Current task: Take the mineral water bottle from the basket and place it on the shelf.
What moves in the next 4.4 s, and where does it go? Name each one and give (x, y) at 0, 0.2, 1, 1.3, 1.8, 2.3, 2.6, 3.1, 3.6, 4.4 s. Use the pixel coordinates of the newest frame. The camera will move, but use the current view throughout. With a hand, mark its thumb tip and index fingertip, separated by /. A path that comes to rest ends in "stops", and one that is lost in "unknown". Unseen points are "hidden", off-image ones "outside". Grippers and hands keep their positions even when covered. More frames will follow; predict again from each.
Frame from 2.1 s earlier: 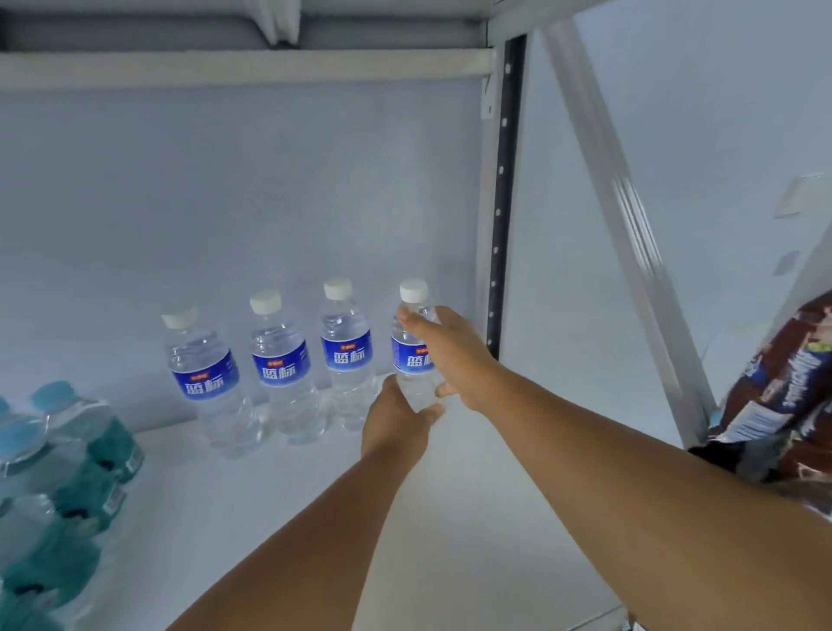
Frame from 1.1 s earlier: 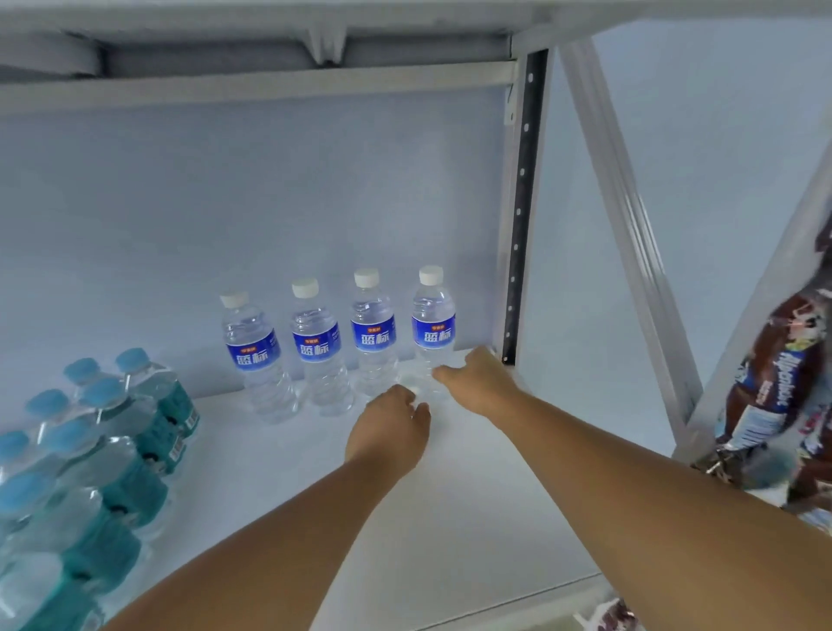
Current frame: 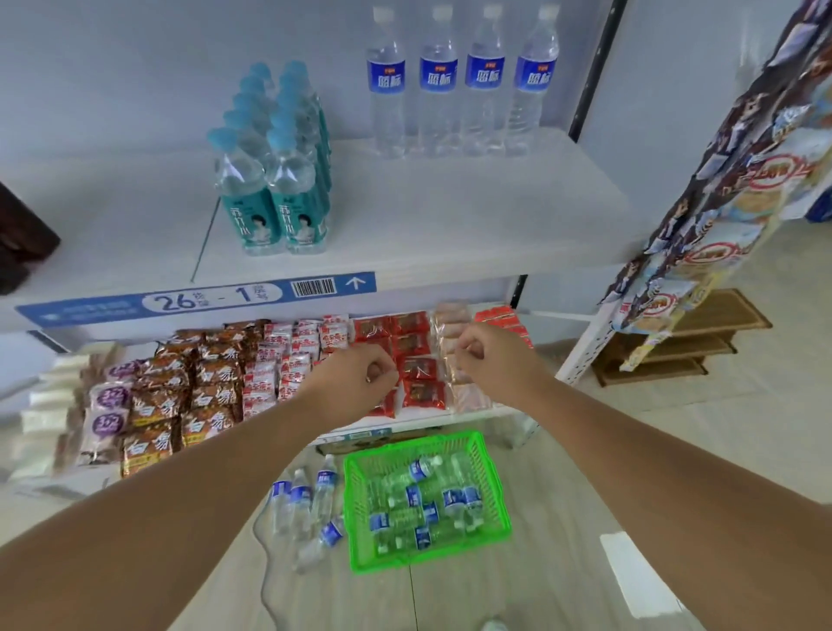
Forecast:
clear water bottle with blue label: (411, 472) (411, 472) (411, 472) (411, 472) (411, 472) (410, 476) (417, 468) (417, 436) (415, 366) (436, 177)
left hand: (394, 370)/(395, 375) (395, 384)/(392, 385) (403, 506)/(399, 504) (403, 515)/(398, 513) (404, 522)/(401, 516) (412, 508)/(405, 498) (418, 496)/(406, 472) (428, 480)/(423, 466) (434, 428)/(423, 401) (469, 236)/(434, 207)
right hand: (459, 352)/(457, 356) (453, 374)/(452, 376) (439, 482)/(439, 486) (436, 478)/(441, 484) (433, 464)/(441, 457) (412, 469)/(420, 465) (416, 457)/(422, 452) (409, 423)/(414, 410) (410, 297)/(411, 298) (443, 99)/(432, 93)

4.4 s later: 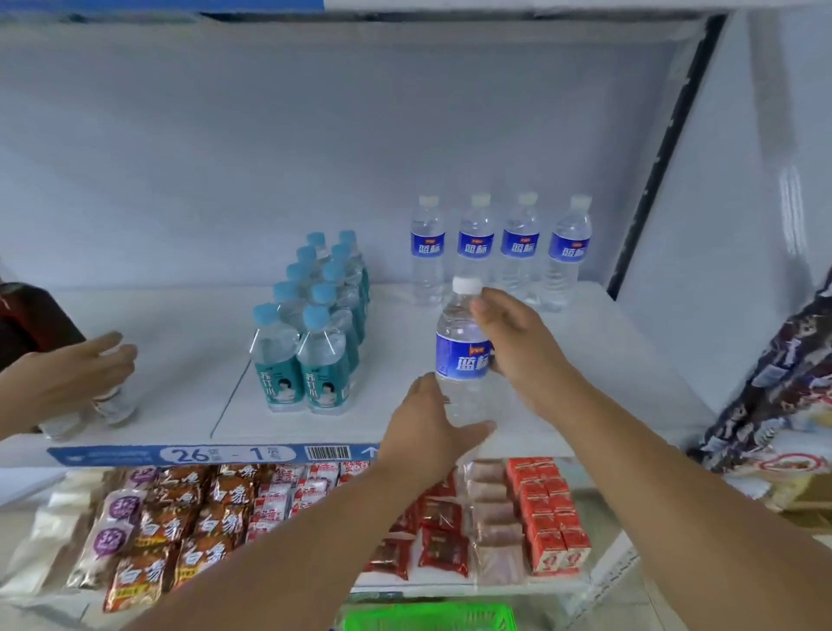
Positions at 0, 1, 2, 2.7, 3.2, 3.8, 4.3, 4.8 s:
clear water bottle with blue label: (463, 354) (429, 277) stops
left hand: (495, 421)/(461, 380) (441, 320)/(416, 300) (440, 327)/(404, 312) (418, 496)/(421, 505) (363, 598)/(365, 609) outside outside outside
right hand: (471, 298)/(460, 294) (429, 240)/(437, 226) (472, 309)/(470, 309) (455, 475)/(445, 480) (439, 590)/(431, 591) outside outside outside

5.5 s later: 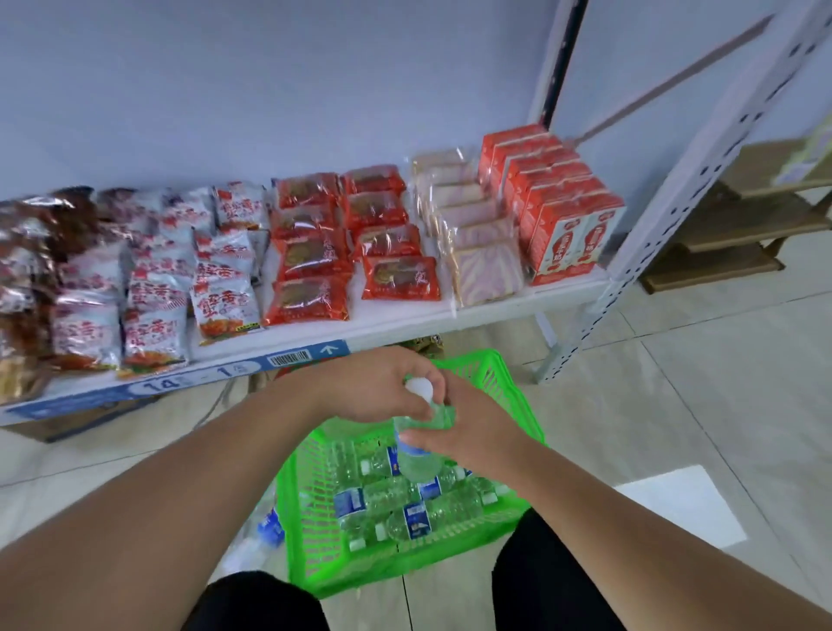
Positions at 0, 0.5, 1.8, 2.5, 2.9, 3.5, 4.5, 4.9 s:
clear water bottle with blue label: (421, 433) hidden hidden outside outside outside stops

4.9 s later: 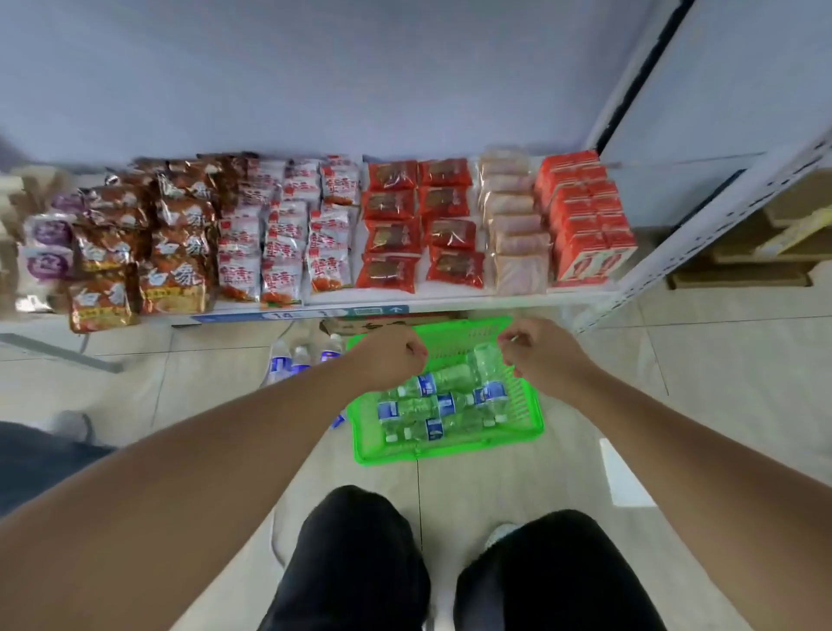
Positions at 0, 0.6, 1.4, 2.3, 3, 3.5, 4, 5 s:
clear water bottle with blue label: (490, 384) (490, 384) (489, 380) (479, 376) (459, 299) outside hidden outside
left hand: (420, 351)/(423, 361) (415, 397)/(412, 406) (436, 398)/(435, 396) (462, 387)/(459, 358) (465, 335)/(455, 315) (681, 250)/(635, 189) unknown
right hand: (500, 336)/(497, 342) (496, 407)/(496, 400) (493, 413)/(493, 409) (490, 354)/(487, 347) (458, 258)/(465, 238) outside unknown

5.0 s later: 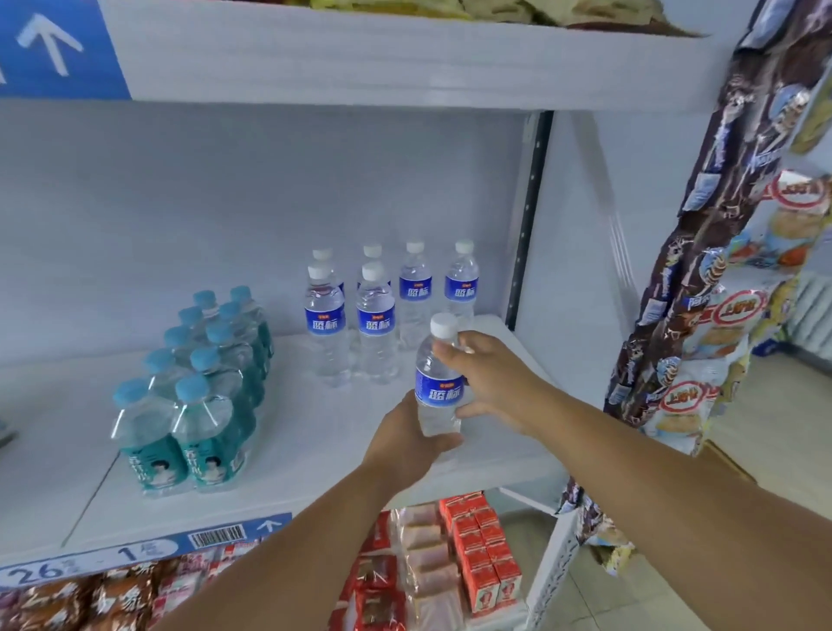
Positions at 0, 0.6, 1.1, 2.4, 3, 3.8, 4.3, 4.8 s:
clear water bottle with blue label: (439, 384) (430, 323) (424, 315) stops
left hand: (461, 438)/(445, 395) (445, 362)/(414, 344) (437, 348)/(405, 333) (372, 571)/(383, 585) outside outside outside outside
right hand: (434, 343)/(442, 340) (426, 289)/(435, 286) (424, 282)/(428, 280) (425, 534)/(423, 540) outside outside outside outside

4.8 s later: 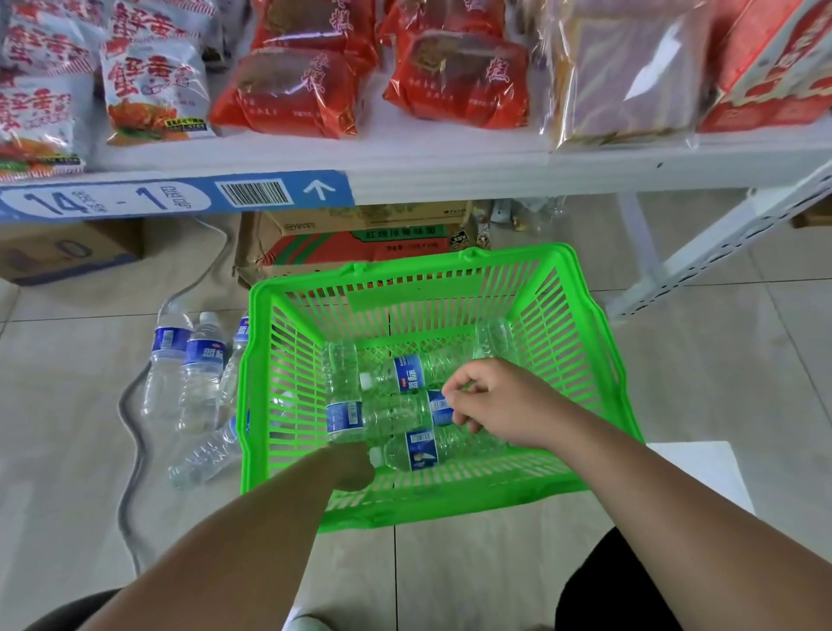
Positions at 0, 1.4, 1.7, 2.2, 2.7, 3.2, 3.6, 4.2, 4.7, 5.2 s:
clear water bottle with blue label: (343, 406) (343, 341) hidden hidden hidden hidden hidden hidden hidden hidden
left hand: (365, 462)/(362, 447) (332, 302)/(340, 303) unknown
right hand: (449, 391)/(442, 398) (322, 342)/(326, 263) unknown

